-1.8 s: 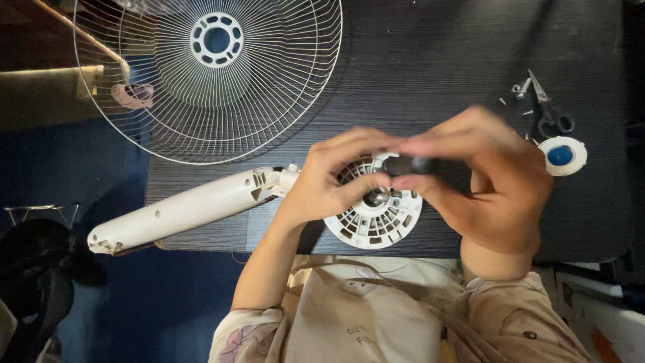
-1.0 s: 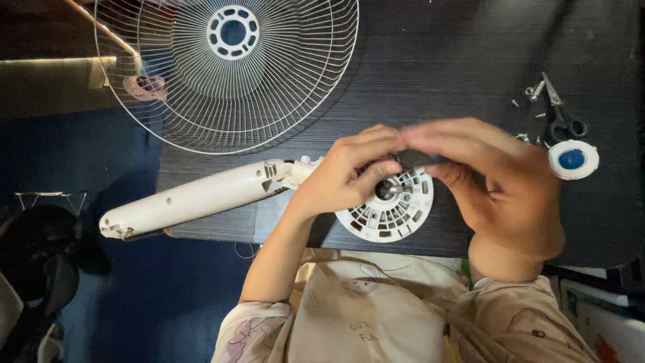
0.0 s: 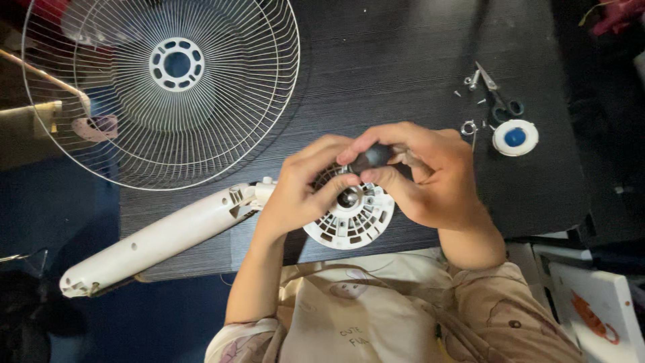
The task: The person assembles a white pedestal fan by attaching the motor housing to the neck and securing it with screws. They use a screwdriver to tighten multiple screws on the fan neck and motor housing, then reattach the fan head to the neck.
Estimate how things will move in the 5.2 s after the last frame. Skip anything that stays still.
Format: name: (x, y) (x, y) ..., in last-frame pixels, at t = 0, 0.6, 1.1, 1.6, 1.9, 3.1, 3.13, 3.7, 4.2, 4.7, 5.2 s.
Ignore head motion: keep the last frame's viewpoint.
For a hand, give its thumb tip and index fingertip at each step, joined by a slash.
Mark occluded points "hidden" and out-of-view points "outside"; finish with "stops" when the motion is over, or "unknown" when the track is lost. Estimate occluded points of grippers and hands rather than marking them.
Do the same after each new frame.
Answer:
black-handled screwdriver: (371, 157) (492, 128) (522, 147) (512, 149) (509, 149) (458, 207) (451, 209) (405, 212) (394, 206) (387, 200) (389, 200)
white fan motor housing: (349, 203) (341, 217) (335, 218) (343, 216) (337, 217) (335, 215) (336, 215) (331, 217) (334, 225) (345, 209) (336, 213)
left hand: (358, 184)/(359, 155) (360, 185)/(359, 139) (336, 150)/(349, 137) (335, 151)/(352, 143) (331, 148)/(347, 144) (337, 151)/(353, 145) (337, 151)/(353, 146) (334, 151)/(350, 146) (360, 232)/(367, 173) (369, 211)/(365, 197) (365, 214)/(362, 201)
right hand: (368, 167)/(365, 149) (515, 129)/(537, 91) (485, 142)/(491, 125) (482, 134)/(485, 126) (487, 132)/(484, 131) (490, 193)/(473, 190) (509, 199)/(483, 201) (477, 188)/(452, 206) (363, 209)/(382, 182) (362, 200)/(369, 166) (367, 200)/(393, 167)

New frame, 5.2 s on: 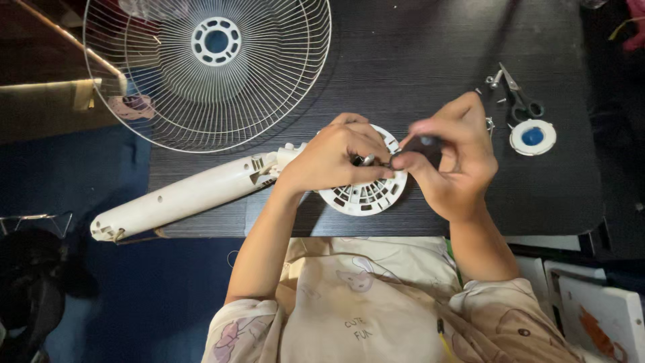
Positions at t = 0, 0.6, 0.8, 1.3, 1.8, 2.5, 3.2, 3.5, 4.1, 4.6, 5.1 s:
black-handled screwdriver: (415, 153) (405, 154) (419, 154) (420, 153) (425, 165) (419, 152) (420, 153) (417, 155) (469, 161) (543, 143) (484, 162)
left hand: (387, 181)/(385, 170) (387, 184)/(386, 172) (388, 186)/(391, 170) (316, 129)/(322, 47) (163, 161)/(201, 104) (119, 172)/(147, 113) (81, 178)/(110, 122) (78, 189)/(88, 124) (215, 127)/(132, 104) (236, 117)/(238, 136) (246, 124)/(247, 144)
right hand: (394, 153)/(422, 121) (403, 164)/(427, 140) (399, 160)/(438, 143) (403, 150)/(432, 130) (404, 168)/(438, 158) (407, 156)/(423, 134) (427, 164)/(446, 139) (408, 164)/(449, 143) (478, 170)/(494, 141) (524, 136)/(530, 131) (464, 161)/(477, 161)

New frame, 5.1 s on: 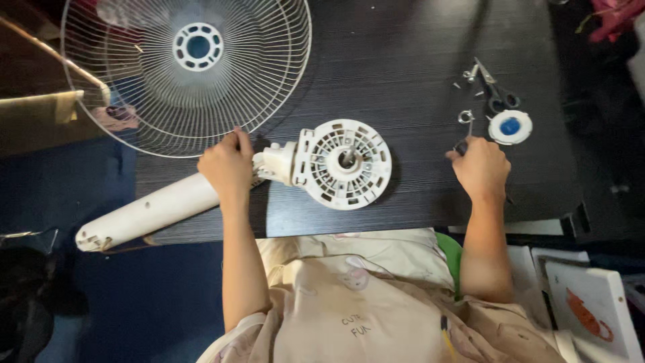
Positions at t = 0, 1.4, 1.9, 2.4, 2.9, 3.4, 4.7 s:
black-handled screwdriver: (468, 154) (500, 124) (486, 112) (430, 193) (415, 194) (416, 183) (387, 181)
white fan motor housing: (344, 164) (344, 164) (344, 164) (353, 155) (356, 159) stops
left hand: (238, 126)/(240, 147) (244, 123)/(244, 146) (232, 128)/(234, 155) (358, 206)/(330, 172) (374, 207)/(341, 164) (372, 207)/(340, 166) (373, 208)/(350, 179)
right hand: (449, 155)/(461, 154) (486, 123)/(486, 116) (479, 119)/(473, 108) (404, 182)/(403, 172) (385, 203)/(360, 183) (375, 190)/(333, 171) (448, 158)/(438, 188)

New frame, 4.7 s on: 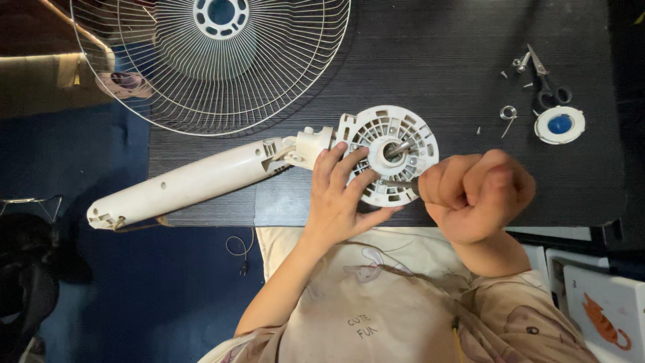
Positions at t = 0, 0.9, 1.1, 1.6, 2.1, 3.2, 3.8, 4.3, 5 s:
black-handled screwdriver: (421, 186) (411, 184) (400, 181) (403, 175) (414, 193) (407, 173) (412, 200) (422, 199) (421, 173)
left hand: (395, 205)/(374, 173) (394, 194)/(382, 175) (380, 189)/(376, 180) (386, 191)/(386, 165) (405, 209)/(399, 176) (395, 191)/(390, 168) (401, 202)/(391, 189) (400, 198)/(397, 178) (403, 194)/(389, 156)
right hand: (503, 170)/(480, 199) (405, 186)/(413, 149) (395, 194)/(411, 158) (395, 192)/(415, 170) (406, 216)/(442, 196) (398, 193)/(408, 178) (404, 213)/(411, 210) (409, 203)/(413, 186) (426, 181)/(431, 156)

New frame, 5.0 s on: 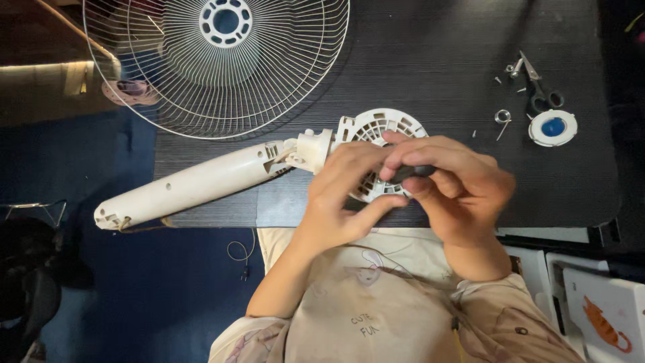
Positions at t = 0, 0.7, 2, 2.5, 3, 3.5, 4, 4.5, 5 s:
black-handled screwdriver: (411, 172) hidden (544, 126) (496, 145) (471, 149) (522, 153) (482, 133) (462, 191) (442, 189)
white fan motor housing: (382, 156) (379, 159) (400, 40) stops
white fan neck column: (190, 185) (181, 195) (318, 201) (290, 207) (331, 213) (365, 217) (381, 208) stops
small silver screw: (474, 133) (474, 133) (474, 133) (474, 133) (474, 133) (474, 133) (453, 149) (429, 167) (412, 170)
left hand: (396, 195)/(382, 159) (335, 195)/(285, 130) (326, 229)/(310, 182) (321, 210)/(286, 169) (323, 215)/(312, 199) (372, 234)/(341, 222) (393, 225)/(360, 211) (394, 212)/(346, 160) (396, 191)/(363, 144)
right hand: (416, 181)/(420, 157) (367, 209)/(376, 193) (532, 115)/(535, 109) (483, 141)/(499, 131) (462, 153)/(475, 139) (513, 147)/(521, 139) (471, 129)/(479, 125) (432, 175)/(436, 175) (414, 174)/(419, 177)

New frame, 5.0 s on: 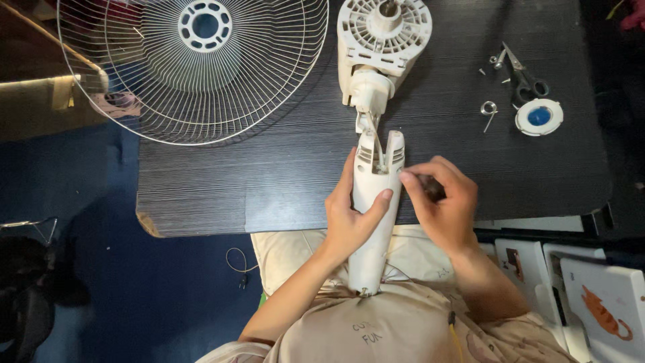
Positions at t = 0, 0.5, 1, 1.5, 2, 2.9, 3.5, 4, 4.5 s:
black-handled screwdriver: (433, 189) (446, 177) (462, 209) (441, 202) (441, 203) (440, 207) (420, 205) (428, 205) (406, 199)
small silver screw: (400, 171) (388, 162) (388, 162) (388, 162) (388, 162) (388, 162) (388, 162) (388, 162) hidden
left hand: (387, 192)/(353, 147) (378, 178)/(349, 141) (381, 185)/(347, 146) (382, 186)/(347, 146) (382, 185)/(347, 146) (384, 187)/(347, 147) (381, 187)/(345, 147) (380, 186)/(343, 146) (383, 190)/(345, 150)
right hand: (405, 175)/(410, 177) (424, 144)/(423, 151) (477, 240)/(510, 245) (453, 227)/(483, 234) (447, 229)/(476, 237) (445, 231)/(477, 238) (414, 239)/(444, 252) (432, 239)/(462, 246) (387, 227)/(412, 240)

